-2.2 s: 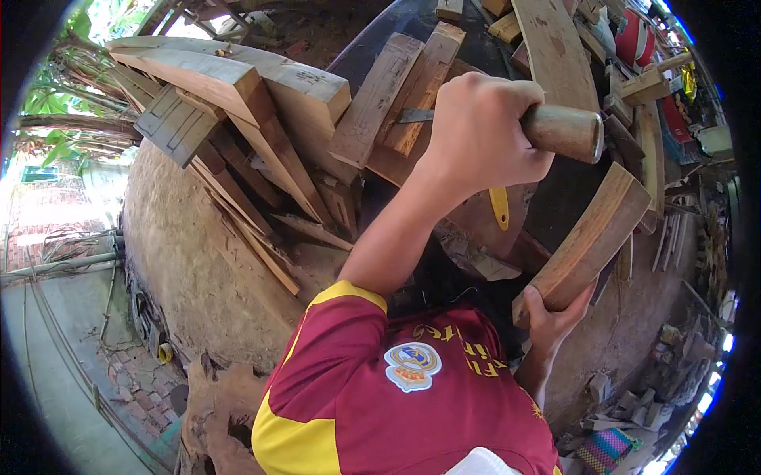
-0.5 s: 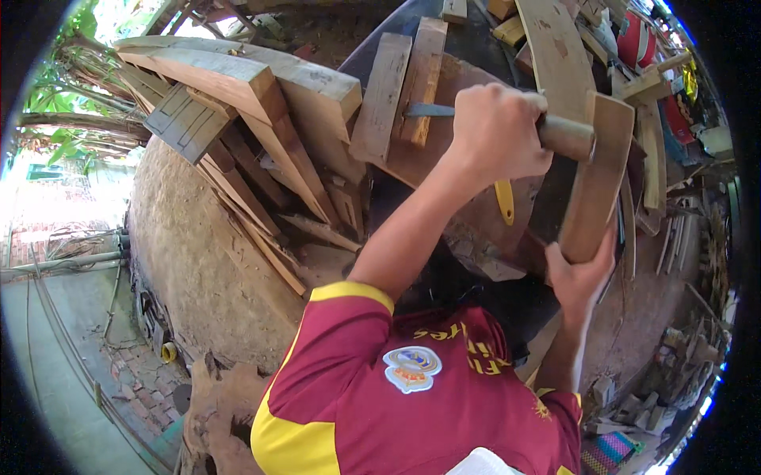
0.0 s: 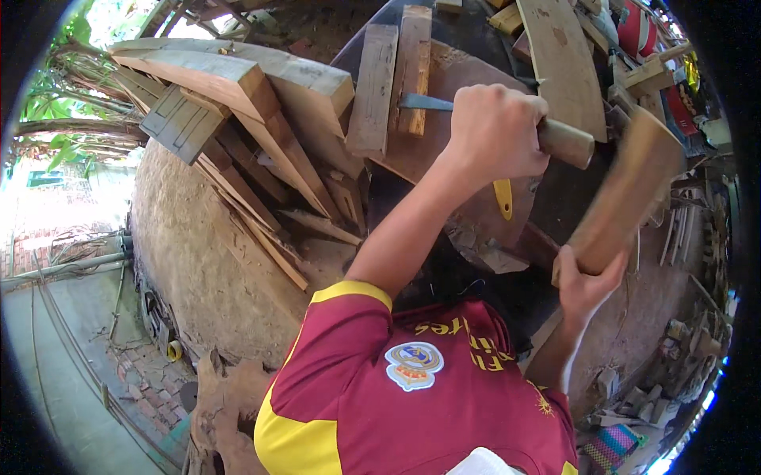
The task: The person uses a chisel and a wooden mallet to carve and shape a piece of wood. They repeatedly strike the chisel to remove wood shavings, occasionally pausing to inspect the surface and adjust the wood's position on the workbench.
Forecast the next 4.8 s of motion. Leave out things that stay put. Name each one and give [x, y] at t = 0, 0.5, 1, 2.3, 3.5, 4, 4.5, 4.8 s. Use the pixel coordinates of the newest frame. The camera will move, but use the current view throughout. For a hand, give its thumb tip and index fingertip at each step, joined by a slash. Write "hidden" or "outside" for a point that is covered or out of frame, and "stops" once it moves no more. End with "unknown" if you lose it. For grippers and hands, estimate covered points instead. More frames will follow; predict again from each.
wooden-handled chisel: [549, 137] [553, 169] [555, 131] [553, 113] [534, 91] [539, 77] [546, 84] [546, 94]
curved wooden block mallet: [623, 196] [624, 213] [640, 202] [639, 194] [650, 199] [700, 248] [706, 248] [684, 208]
left hand: [535, 145]/[525, 125] [539, 178]/[533, 154] [548, 139]/[532, 119] [547, 120]/[528, 105] [538, 92]/[514, 87] [536, 86]/[519, 78] [539, 93]/[524, 84] [539, 103]/[523, 92]
right hand: [569, 246]/[617, 225] [569, 252]/[621, 227] [580, 247]/[637, 220] [577, 244]/[634, 214] [590, 244]/[648, 218] [674, 215]/[715, 234] [694, 220]/[716, 236] [654, 216]/[688, 218]

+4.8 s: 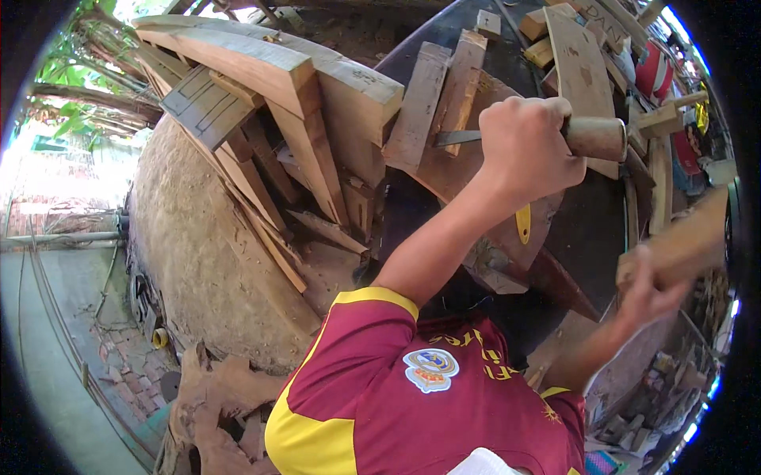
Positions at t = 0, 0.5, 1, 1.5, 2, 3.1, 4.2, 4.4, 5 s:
wooden-handled chisel: [577, 135] [578, 153] [568, 152] [565, 180] [557, 131] [397, 8] [476, 38] [476, 34] [509, 48]
curved wooden block mallet: [680, 246] [667, 303] [657, 298] [626, 239] [569, 209] [570, 189] stops
reddish-brown wood workpiece: [460, 93] [460, 93] [460, 93] [460, 93] [460, 93] [468, 103] [475, 103] [477, 103] [483, 105]
left hand: [569, 143]/[558, 131] [570, 158]/[562, 143] [562, 155]/[556, 140] [551, 184]/[550, 166] [585, 156]/[562, 148] outside/[427, 44] [522, 71]/[498, 67] [522, 70]/[499, 73] [544, 80]/[528, 83]
right hand: [653, 252]/[683, 255] [643, 277]/[666, 282] [626, 264]/[652, 273] [573, 276]/[619, 265] [553, 264]/[594, 220] [453, 163]/[468, 132] stops

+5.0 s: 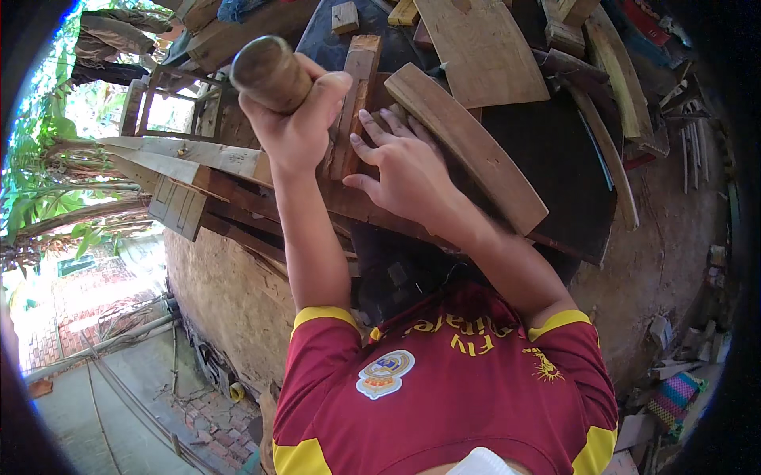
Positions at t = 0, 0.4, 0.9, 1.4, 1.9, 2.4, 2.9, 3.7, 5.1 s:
wooden-handled chisel: [279, 82] [345, 56] [432, 78] [440, 86] [410, 83] [430, 77] [433, 80] [448, 87] [336, 263]
curved wooden block mallet: [470, 142] [470, 142] [470, 142] [498, 167] [548, 108] [580, 52] [614, 90] [657, 170] [364, 98]
reddish-brown wood workpiece: [356, 107] [344, 121] [329, 138] stops
left hand: [340, 73]/[323, 91] [380, 64]/[371, 75] [433, 99]/[411, 94] [434, 108]/[414, 98] [407, 97]/[389, 95] [423, 94]/[407, 85] [427, 94]/[411, 86] [441, 103]/[421, 99] [363, 204]/[349, 225]
right hand: [354, 178]/[358, 139] [356, 184]/[359, 145] [369, 199]/[350, 152] [464, 165]/[478, 111] [548, 150]/[579, 106] [584, 163]/[643, 113] [601, 164]/[664, 134] [607, 157]/[664, 141] [451, 146]/[377, 75]

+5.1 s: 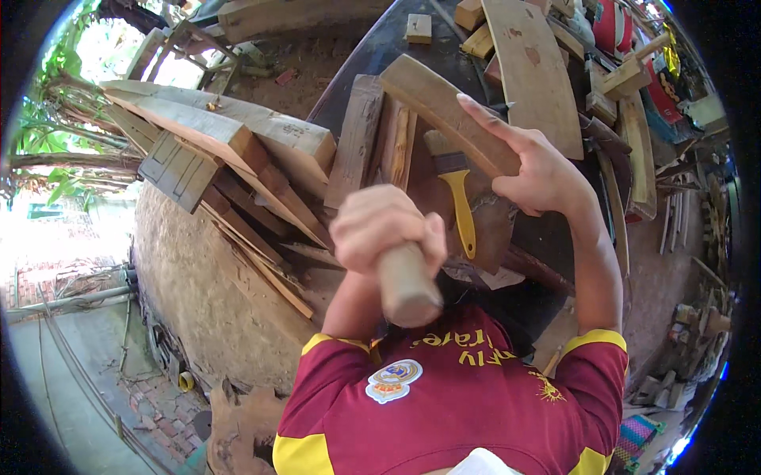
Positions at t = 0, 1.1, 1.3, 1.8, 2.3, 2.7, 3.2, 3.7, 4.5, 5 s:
wooden-handled chisel: [403, 271] [374, 282] [372, 292] [377, 280] [373, 263] [334, 267] [466, 247] [538, 215] [547, 206] [532, 162]
curved wooden block mallet: [452, 115] [450, 133] [458, 123] [469, 112] [494, 127] stops
reddish-brown wood workpiece: [396, 142] [396, 142] [396, 142] [396, 142] [399, 140] [392, 144] [405, 114] [391, 156] stops
left hand: [444, 216]/[427, 234] [401, 329]/[380, 307] [403, 360]/[375, 323] [414, 314]/[391, 301] [401, 305]/[383, 290] [281, 282]/[328, 257] [504, 199]/[483, 203] [557, 192]/[530, 184] [526, 216]/[519, 184] [520, 172]/[506, 149]
right hand: [511, 181]/[465, 97] [505, 202]/[469, 119] [502, 193]/[478, 114] [474, 169]/[489, 110] [383, 210]/[407, 141] [381, 209]/[406, 144] [388, 205]/[398, 153] [411, 208]/[408, 159] [410, 198]/[406, 151] [410, 202]/[406, 157]

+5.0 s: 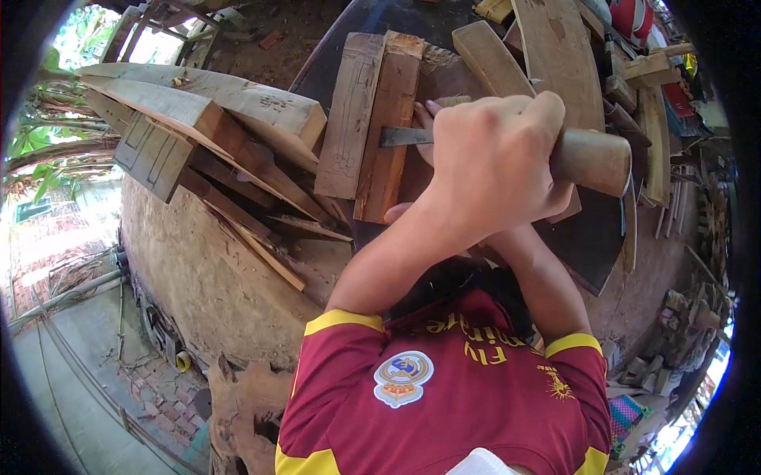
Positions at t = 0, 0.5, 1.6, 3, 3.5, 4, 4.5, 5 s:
wooden-handled chisel: [568, 156] [561, 146] [547, 110] [562, 123] [566, 120] [554, 114] [502, 101] [131, 160]
curved wooden block mallet: [502, 78] [502, 78] [706, 279] [679, 277] [680, 267] [614, 164] [519, 147] [472, 119]
reddish-brown wood workpiece: [389, 128] [413, 150] stops
left hand: [551, 163]/[542, 137] [556, 150]/[544, 129] [549, 122]/[534, 104] [548, 137]/[537, 111] [544, 128]/[536, 108] [538, 125]/[529, 103] [520, 106]/[508, 89] [210, 80]/[192, 131]

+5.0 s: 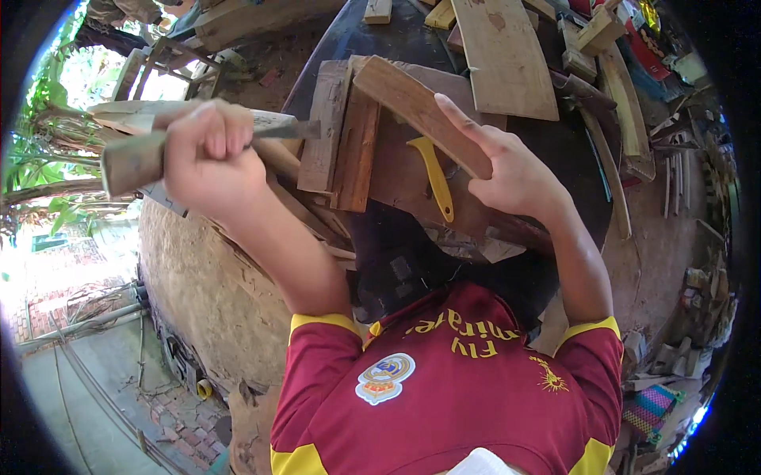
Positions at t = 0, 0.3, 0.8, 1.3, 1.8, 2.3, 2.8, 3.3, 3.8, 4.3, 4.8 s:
wooden-handled chisel: [160, 154] [267, 125] [262, 90] [260, 77] [251, 85] [247, 87] [267, 65] [311, 34] [316, 34] [447, 33] [492, 30]
curved wooden block mallet: [424, 115] [422, 116] [422, 117] [420, 117] [420, 117] [421, 118] [422, 117] hidden [437, 26] [713, 170] [641, 69]
left hand: [208, 105]/[199, 138] [332, 104]/[309, 111] [326, 70]/[311, 87] [321, 63]/[306, 74] [305, 63]/[292, 80] [302, 64]/[283, 75] [334, 53]/[320, 64] [362, 32]/[359, 47] [363, 39]/[360, 55] [444, 58]/[429, 49] [486, 70]/[465, 55]

